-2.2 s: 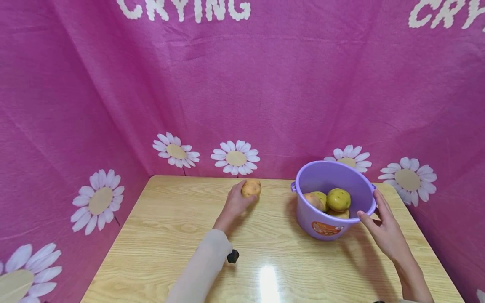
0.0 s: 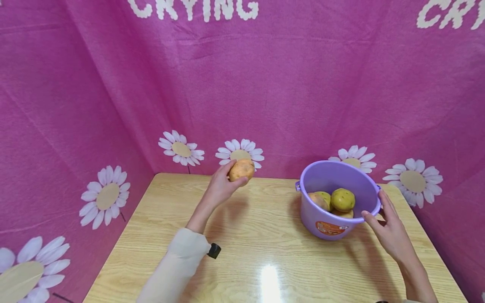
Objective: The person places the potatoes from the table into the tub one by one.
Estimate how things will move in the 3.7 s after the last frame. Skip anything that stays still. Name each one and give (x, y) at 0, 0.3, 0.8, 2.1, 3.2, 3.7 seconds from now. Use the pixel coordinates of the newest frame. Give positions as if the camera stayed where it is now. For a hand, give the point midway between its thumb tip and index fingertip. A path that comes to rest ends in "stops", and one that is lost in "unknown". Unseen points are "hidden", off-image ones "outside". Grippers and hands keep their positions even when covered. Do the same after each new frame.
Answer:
orange-brown potato: (242, 171) (249, 171) (271, 171) (326, 175) (325, 185) (323, 186)
left hand: (245, 168) (252, 168) (272, 168) (326, 171) (323, 172) (305, 175)

